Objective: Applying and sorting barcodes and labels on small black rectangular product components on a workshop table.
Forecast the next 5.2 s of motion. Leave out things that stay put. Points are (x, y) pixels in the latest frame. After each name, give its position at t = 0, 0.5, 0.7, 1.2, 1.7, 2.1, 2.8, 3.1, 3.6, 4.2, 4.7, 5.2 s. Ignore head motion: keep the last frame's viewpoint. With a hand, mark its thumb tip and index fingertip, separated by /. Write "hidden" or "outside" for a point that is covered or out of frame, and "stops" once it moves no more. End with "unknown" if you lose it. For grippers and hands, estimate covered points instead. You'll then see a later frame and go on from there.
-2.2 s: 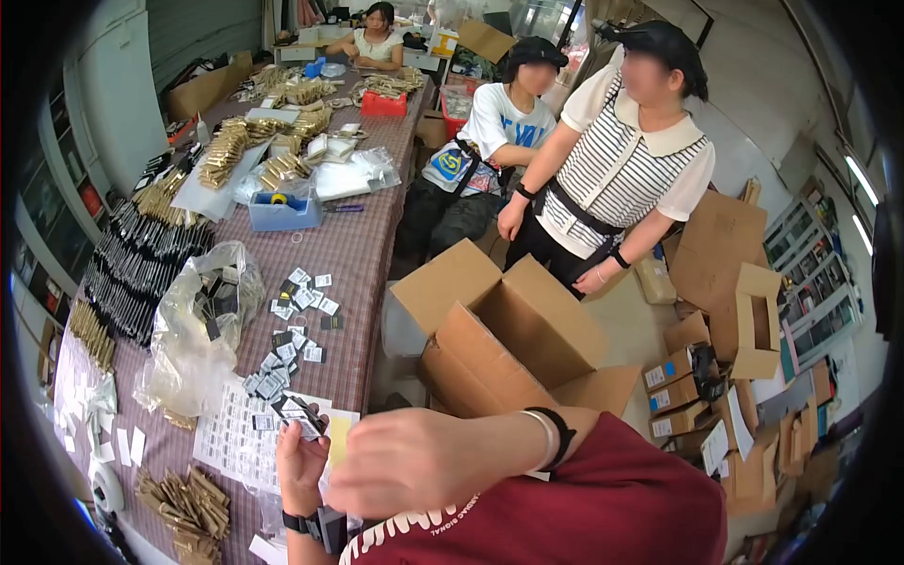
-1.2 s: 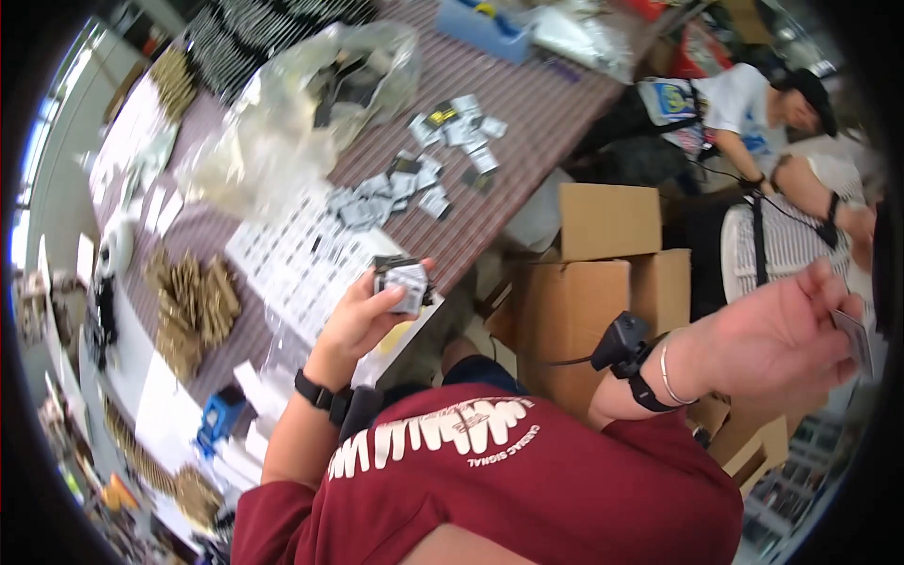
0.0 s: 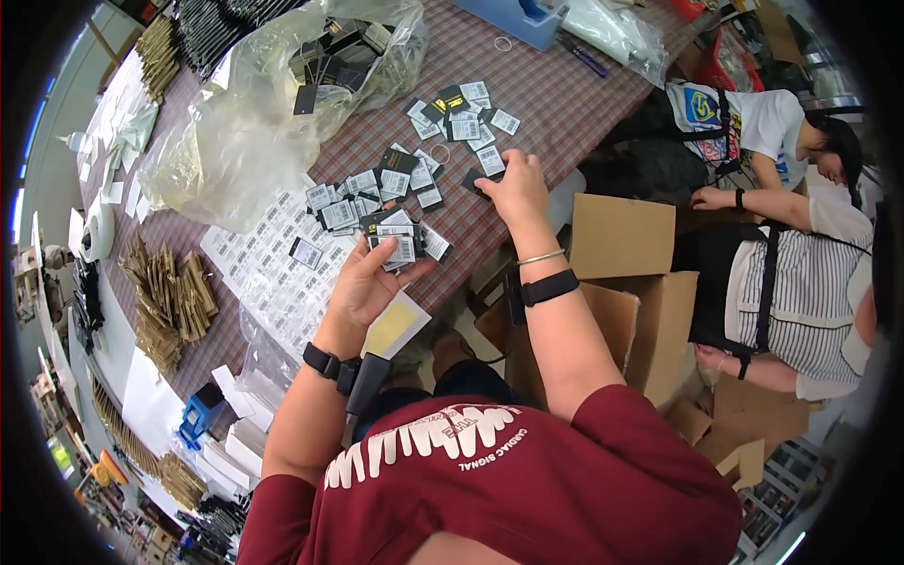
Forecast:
stack of black barcoded tags: (393, 240) (414, 226) (412, 231) (386, 253) (400, 234) (393, 217) (409, 232) (405, 217) (399, 239) (419, 231) (407, 224) (409, 217)
black tag with gold lettering: (476, 181) (493, 197) (493, 197) (471, 184) (478, 176) (469, 115) hidden hidden hidden hidden hidden hidden
black barcoded tag: (504, 123) (504, 123) (504, 123) (504, 123) (504, 123) (504, 123) (504, 123) (504, 123) (522, 153) (461, 191) hidden hidden
black barcoded tag: hidden hidden hidden hidden hidden hidden hidden hidden (491, 158) (491, 158) (491, 154) (438, 190)
left hand: (389, 241)/(394, 220) (394, 223)/(404, 214) (389, 233)/(401, 221) (380, 253)/(391, 237) (398, 232)/(417, 209) (390, 215)/(405, 190) (399, 233)/(412, 206) (397, 218)/(411, 204) (396, 237)/(408, 210) (419, 228)/(430, 204) (405, 220)/(414, 196) (408, 214)/(420, 193)

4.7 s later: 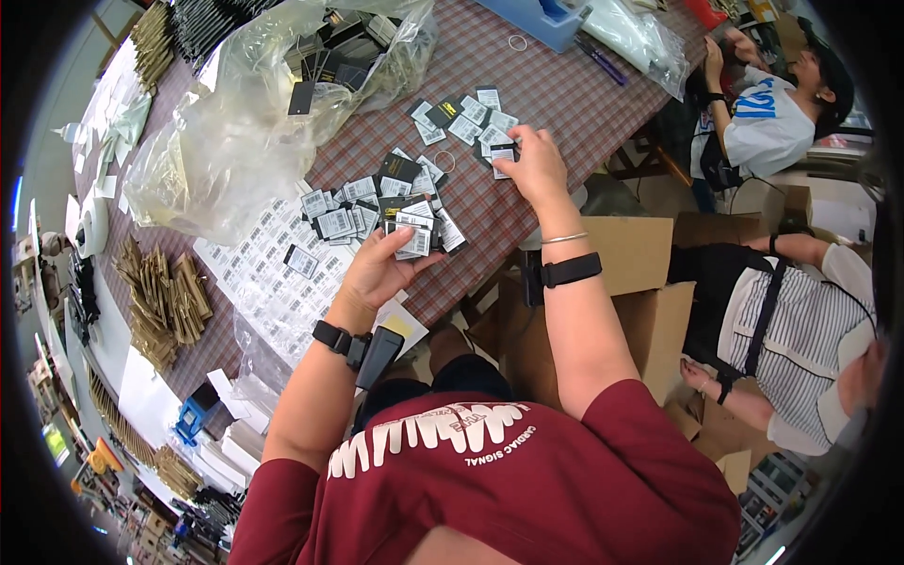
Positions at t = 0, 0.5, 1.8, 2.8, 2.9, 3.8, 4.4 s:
stack of black barcoded tags: (410, 232) (412, 224) (401, 235) (290, 367) (272, 405) (286, 489) (356, 251)
black barcoded tag: (503, 158) (445, 196) hidden hidden hidden hidden hidden
left hand: (408, 229)/(419, 201) (411, 223)/(425, 199) (399, 231)/(408, 212) (328, 331)/(335, 297) (293, 370)/(298, 340) (296, 451)/(296, 432) (381, 245)/(354, 214)
right hand: (499, 163)/(514, 136) (449, 202)/(455, 197) (500, 152)/(512, 126) (328, 326)/(314, 290) (294, 338)/(280, 316) (298, 458)/(281, 428) (382, 242)/(391, 204)

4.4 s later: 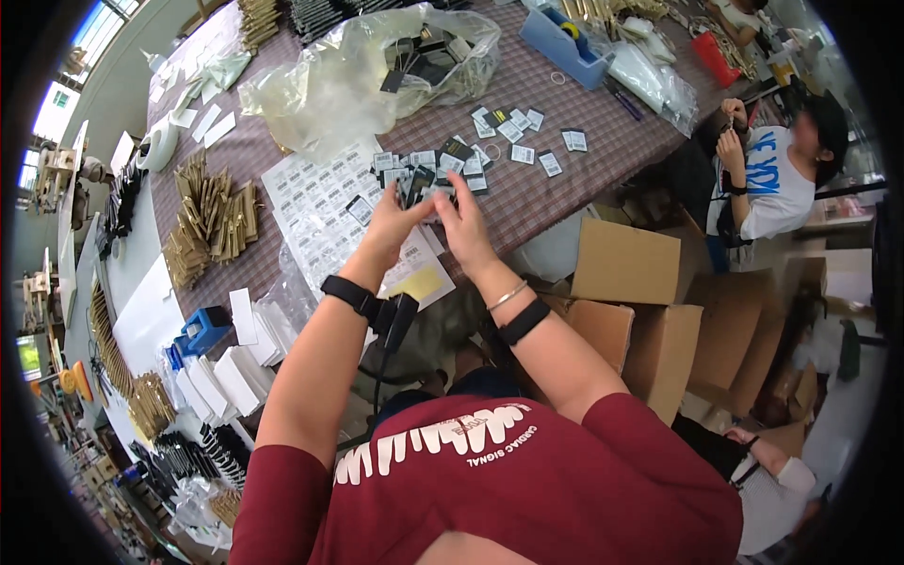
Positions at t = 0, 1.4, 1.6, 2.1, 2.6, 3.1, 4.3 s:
stack of black barcoded tags: (418, 188) (435, 178) stops
black barcoded tag: (359, 209) (359, 209) (352, 228) (354, 218) (395, 203) (392, 210) (392, 210)
small black rectangular tag: hidden (314, 261) (326, 262) (331, 258) (328, 254) (351, 252) (361, 262)
white barcode sticker: hidden hidden (328, 262) (332, 258) (329, 253) (353, 252) (361, 259)
empty clear plastic bag: (308, 275) (343, 302) (353, 296) (347, 293) (338, 294) (322, 288) (320, 288)
left hand: (434, 200)/(413, 182) (313, 257)/(322, 246) (319, 259)/(327, 246) (325, 255)/(331, 241) (320, 250)/(326, 235) (330, 238)/(360, 225) (350, 259)/(362, 264)
right hand: (436, 196)/(448, 174) (371, 237)/(374, 219) (368, 232)/(374, 222) (364, 217)/(369, 202) (383, 205)/(396, 192) (357, 262)/(349, 244) (376, 275)/(376, 274)

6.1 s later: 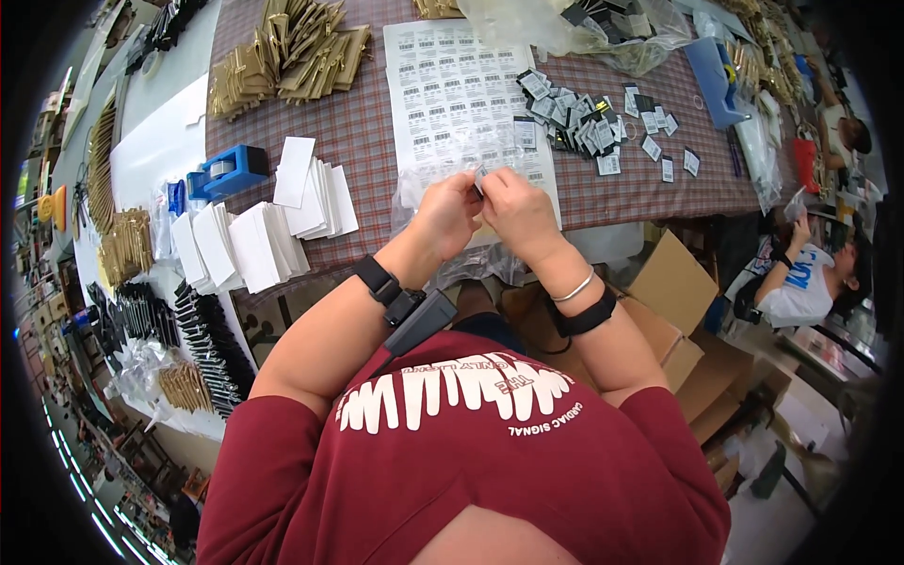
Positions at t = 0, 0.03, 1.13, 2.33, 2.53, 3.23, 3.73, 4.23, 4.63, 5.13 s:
small black rectangular tag: (479, 182) (478, 182) (479, 184) (480, 192) (481, 192) (484, 185) (484, 189) (483, 185) (483, 180) (485, 161)
white barcode sticker: (479, 179) (478, 179) (480, 183) hidden hidden hidden (491, 181) (502, 178) (505, 171) (506, 159)
left hand: (467, 176)/(484, 182) (467, 176)/(484, 182) (468, 180)/(487, 173) (482, 204)/(498, 169) (481, 205)/(498, 170) (483, 184)/(495, 169) (482, 189)/(495, 171) (475, 191)/(494, 171) (476, 187)/(494, 167) (486, 161)/(494, 153)
right hand: (487, 194)/(491, 193) (488, 194)/(492, 193) (490, 201)/(494, 191) (497, 198)/(504, 194) (498, 198)/(504, 193) (490, 185)/(497, 182) (497, 181)/(502, 179) (510, 177)/(512, 177) (510, 169)/(514, 165) (507, 161)/(514, 162)

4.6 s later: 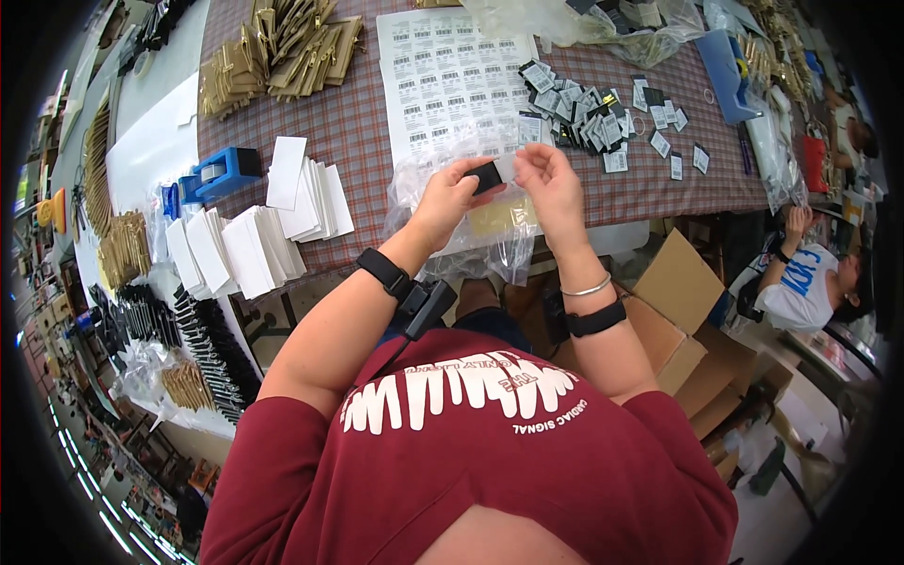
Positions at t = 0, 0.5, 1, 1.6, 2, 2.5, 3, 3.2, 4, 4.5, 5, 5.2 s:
small black rectangular tag: (483, 177) (486, 157) (445, 36) (484, 209) stops
white barcode sticker: (506, 168) (507, 155) (525, 177) (545, 206) (506, 236) (484, 223) (484, 225) (482, 225) (482, 227) (485, 237) stops
empty clear plastic bag: (462, 202) (451, 193) (393, 78) (408, 90) stops
left hand: (475, 185)/(494, 163) (486, 156)/(495, 148) (439, 39)/(447, 37) (473, 204)/(479, 188) (499, 219)/(500, 223) (469, 217)/(467, 215) (472, 231)/(469, 216) (468, 224)/(469, 225) (467, 220)/(470, 225) (476, 246)/(473, 245) (470, 234)/(475, 243) (473, 234)/(478, 243)
right hand: (511, 166)/(516, 161) (508, 156)/(515, 157) (527, 172)/(520, 167) (536, 213)/(565, 172) (511, 230)/(542, 172) (493, 229)/(495, 215) (485, 231)/(486, 217) (486, 231)/(489, 220) (498, 232)/(496, 209) (501, 225)/(493, 221) (497, 231)/(492, 213) (492, 220)/(490, 224)

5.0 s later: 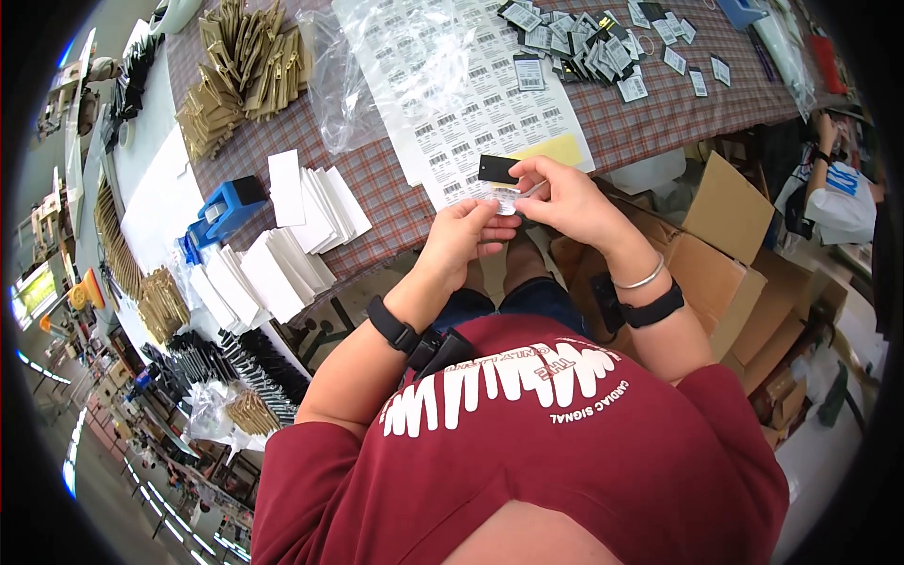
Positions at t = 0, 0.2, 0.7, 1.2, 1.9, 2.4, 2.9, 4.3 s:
small black rectangular tag: (499, 169) (499, 169) (499, 169) (502, 170) (473, 148) (473, 148) (473, 154) (474, 146)
white barcode sticker: (501, 202) (505, 200) (513, 196) (558, 163) (501, 179) (473, 202) (418, 175) (491, 176)
left hand: (496, 201)/(504, 209) (499, 201)/(506, 209) (513, 215)/(514, 215) (494, 210)/(509, 182) (494, 183)/(495, 171) (463, 193)/(468, 196) (422, 174)/(422, 174) (486, 179)/(483, 162)
right hand: (523, 192)/(514, 174) (515, 182)/(514, 186) (514, 192)/(516, 182) (562, 164)/(556, 153) (511, 170)/(505, 122) (476, 186)/(478, 168) (484, 192)/(479, 170) (505, 175)/(495, 158)

